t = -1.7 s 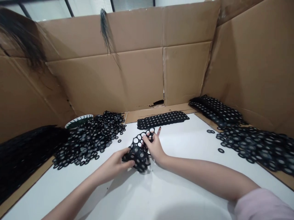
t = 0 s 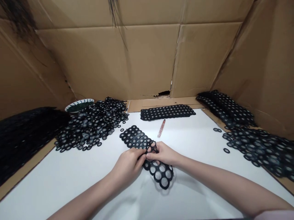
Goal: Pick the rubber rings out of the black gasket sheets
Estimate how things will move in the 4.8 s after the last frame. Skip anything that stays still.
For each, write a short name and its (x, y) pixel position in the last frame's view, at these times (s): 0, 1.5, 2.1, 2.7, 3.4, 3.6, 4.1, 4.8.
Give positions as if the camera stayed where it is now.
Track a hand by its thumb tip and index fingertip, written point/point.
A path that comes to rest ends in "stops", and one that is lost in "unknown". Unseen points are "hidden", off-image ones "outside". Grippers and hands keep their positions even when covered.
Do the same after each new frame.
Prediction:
black rubber gasket sheet: (148, 154) (148, 150) (149, 149) (150, 150) (149, 149) (149, 149) (150, 146) (152, 148)
left hand: (145, 155)/(148, 158) (139, 152)/(141, 150) (143, 153)/(144, 159) (143, 157)/(148, 156) (144, 158)/(145, 162) (145, 157)/(146, 161) (104, 124)/(107, 124) (124, 139)/(129, 135)
right hand: (146, 156)/(148, 157) (147, 151)/(150, 154) (147, 156)/(151, 155) (146, 156)/(152, 149) (148, 160)/(150, 149) (148, 159)/(150, 149) (150, 151)/(150, 148) (148, 150)/(149, 150)

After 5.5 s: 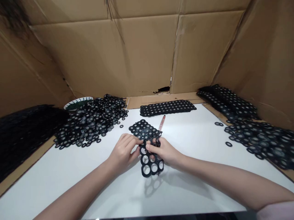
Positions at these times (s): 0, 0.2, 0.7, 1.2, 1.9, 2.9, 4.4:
black rubber gasket sheet: (149, 144) (148, 146) (151, 146) (150, 146) (147, 150) (144, 147) (145, 141)
pink pointed tool: (162, 123) (162, 123) (162, 123) (163, 128) (163, 134) (160, 143) (159, 144)
left hand: (139, 147)/(142, 145) (138, 147)/(140, 146) (137, 148)/(141, 145) (142, 148)/(142, 139) (143, 148)/(145, 139) (134, 147)/(132, 127) (138, 142)/(136, 145)
right hand: (145, 146)/(149, 150) (144, 147)/(149, 153) (156, 129)/(158, 140) (165, 127)/(163, 129) (163, 120)/(163, 130) (152, 138)/(157, 144) (152, 140)/(154, 144)

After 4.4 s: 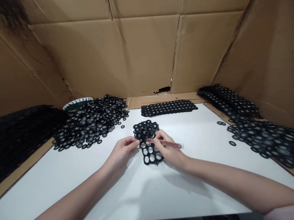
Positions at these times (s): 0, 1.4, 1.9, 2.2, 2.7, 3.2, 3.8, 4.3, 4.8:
black rubber gasket sheet: (148, 141) (152, 139) (154, 151) (154, 151) (150, 156) (141, 143) (146, 142) (152, 147) (158, 147)
pink pointed tool: (164, 143) (188, 132) (163, 135) (225, 87) (239, 110) (178, 128) (190, 132) stops
left hand: (142, 141)/(139, 145) (146, 145)/(145, 148) (150, 150)/(148, 155) (150, 151)/(146, 157) (144, 151)/(145, 155) (134, 136)/(139, 131) (143, 141)/(144, 139) (150, 140)/(152, 140) (139, 125)/(141, 124)
right hand: (156, 139)/(158, 144) (176, 123)/(172, 120) (153, 137)/(155, 139) (209, 90)/(213, 96) (230, 113)/(235, 113) (172, 134)/(170, 128) (146, 142)/(145, 146) (157, 143)/(157, 143) (158, 134)/(157, 133)

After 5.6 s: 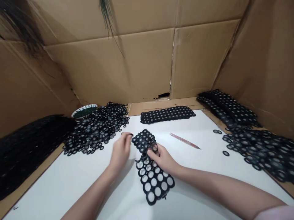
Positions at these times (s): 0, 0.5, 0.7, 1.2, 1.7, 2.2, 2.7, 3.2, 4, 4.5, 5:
black rubber gasket sheet: (151, 166) (154, 171) (153, 172) (154, 173) (155, 172) (156, 173) (154, 169) (158, 168) (158, 175) (159, 173) (160, 171)
handful of black rubber rings: (130, 135) (134, 133) (135, 132) hidden hidden hidden hidden (138, 142) hidden hidden hidden
left hand: (130, 136)/(133, 137) (152, 147)/(154, 144) (134, 133)/(138, 135) (144, 143)/(147, 145) (148, 152)/(150, 152) (149, 154)/(151, 152) (149, 152)/(151, 149) (137, 142)/(139, 144) unknown

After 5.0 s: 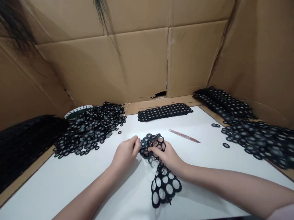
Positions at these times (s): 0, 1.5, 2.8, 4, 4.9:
black rubber gasket sheet: (160, 166) (159, 161) (159, 160) (156, 165) (156, 166)
left hand: (138, 140)/(137, 149) (142, 175)/(144, 173) (88, 114)/(79, 113) unknown
right hand: (150, 147)/(150, 146) (156, 143)/(158, 144) (154, 136)/(155, 138) (151, 145)/(152, 147) (152, 148)/(150, 149)

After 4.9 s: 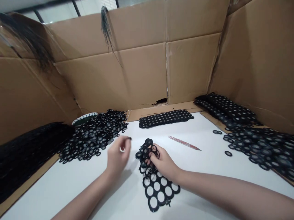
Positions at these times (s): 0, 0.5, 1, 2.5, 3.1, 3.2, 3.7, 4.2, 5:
handful of black rubber rings: (129, 139) (116, 134) hidden hidden (129, 140) (136, 143) hidden hidden (136, 148)
left hand: (127, 140)/(129, 142) (123, 137)/(126, 142) (146, 150)/(147, 154) (146, 154)/(148, 158) (127, 140)/(130, 143) (136, 146)/(138, 147) (145, 157)/(146, 159) (146, 158)/(148, 155) (136, 150)/(137, 150)
right hand: (150, 154)/(148, 155) (150, 158)/(147, 156) (149, 163)/(146, 154) (149, 160)/(148, 165) (150, 155)/(149, 157) (147, 156)/(149, 159) (149, 151)/(151, 154) (150, 153)/(152, 153) (146, 159)/(147, 156)

